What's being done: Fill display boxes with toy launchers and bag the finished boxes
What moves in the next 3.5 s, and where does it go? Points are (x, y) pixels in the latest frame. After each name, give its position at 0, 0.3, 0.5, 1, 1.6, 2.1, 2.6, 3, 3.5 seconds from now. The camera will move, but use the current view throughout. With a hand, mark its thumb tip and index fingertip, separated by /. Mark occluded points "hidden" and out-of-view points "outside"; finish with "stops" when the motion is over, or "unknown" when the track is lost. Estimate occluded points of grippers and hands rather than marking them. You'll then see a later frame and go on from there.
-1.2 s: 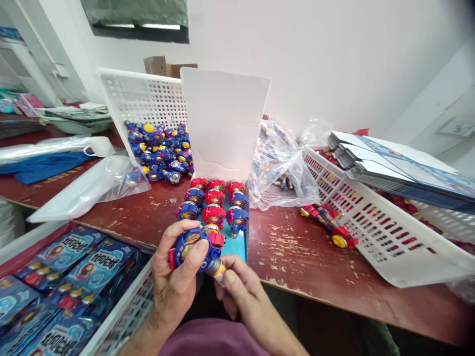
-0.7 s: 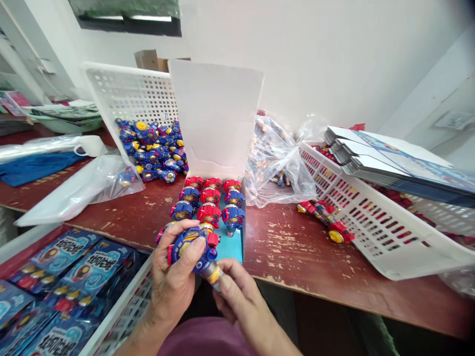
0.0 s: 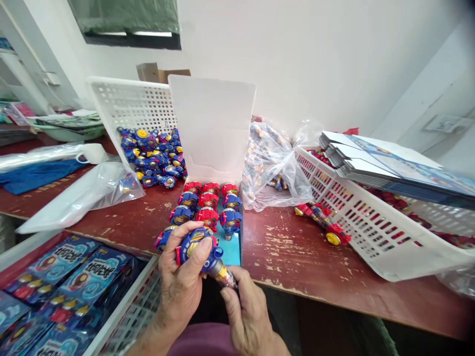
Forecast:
blue toy launcher: (198, 250) (199, 246) (201, 246) (248, 281) (239, 242) (242, 236) stops
blue display box with lid: (208, 215) (208, 215) (208, 215) (208, 215) (201, 221) (216, 215) (214, 215) (212, 214) (215, 221)
left hand: (207, 237)/(196, 226) (208, 234)/(198, 223) (212, 234)/(204, 222) (257, 294)/(245, 240) (148, 225)/(165, 213) (171, 215)/(187, 206) (177, 141)/(184, 143) (191, 173)/(197, 158) (190, 192)/(196, 172)
right hand: (229, 285)/(222, 280) (227, 280)/(218, 271) (231, 276)/(218, 292) (244, 297)/(246, 257) (234, 251)/(241, 224) (238, 249)/(242, 224) unknown

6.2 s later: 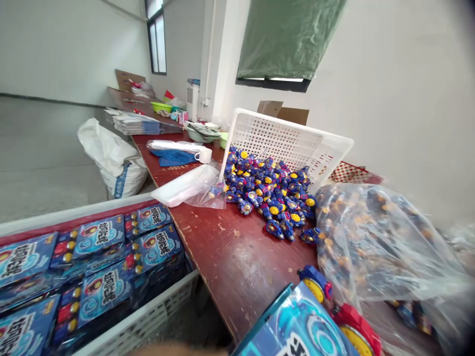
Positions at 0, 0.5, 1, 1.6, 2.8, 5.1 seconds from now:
clear plastic bag: (191, 187) (191, 184) (254, 198) hidden hidden (332, 176)
left hand: (241, 337)/(248, 305) (211, 183)/(208, 181) (281, 166)/(269, 187) (343, 213)/(424, 165) unknown

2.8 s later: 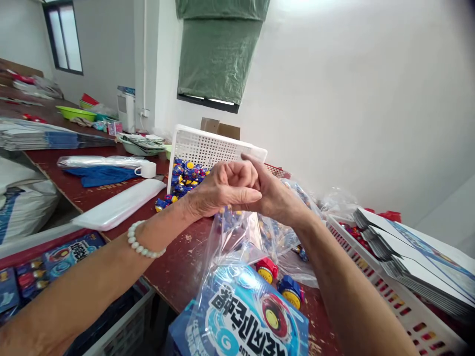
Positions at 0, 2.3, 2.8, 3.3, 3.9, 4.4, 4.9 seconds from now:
clear plastic bag: (236, 235) (225, 175) (223, 205) (260, 217) (285, 221) (291, 241) (285, 222)
right hand: (236, 205)/(239, 158) (255, 221)/(256, 221) (258, 215)/(260, 212) unknown

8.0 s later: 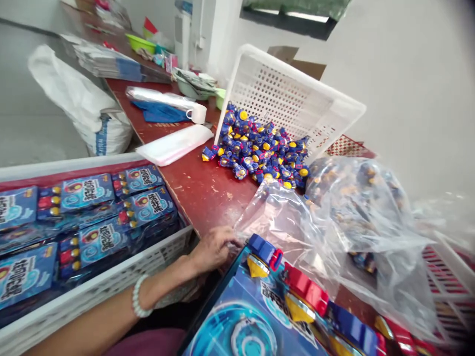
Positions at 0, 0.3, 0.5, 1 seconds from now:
blue display box with lid: hidden (272, 327) (266, 337) (263, 333)
left hand: (225, 249)/(240, 249) (249, 233)/(250, 223) (260, 230)/(253, 231) (269, 228)/(262, 230)

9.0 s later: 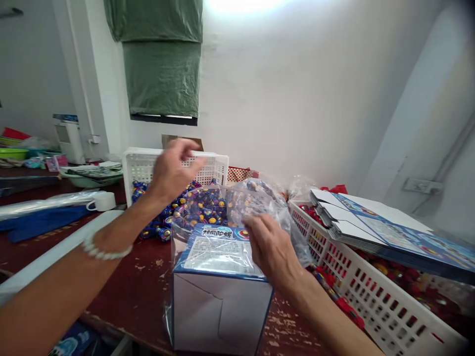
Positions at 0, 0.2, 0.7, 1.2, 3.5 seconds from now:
blue display box with lid: (220, 287) (219, 286) (216, 277) (216, 277) (220, 286)
clear plastic bag: (215, 227) (217, 228) (216, 229) (210, 231) (220, 236)
left hand: (205, 161)/(197, 150) (180, 201)/(176, 202) (185, 195)/(190, 202) (185, 191)/(194, 200) (179, 195)/(183, 195)
right hand: (249, 231)/(237, 230) (193, 296)/(189, 259) (258, 205)/(253, 204) (181, 198)/(177, 196) (251, 250)/(250, 254)

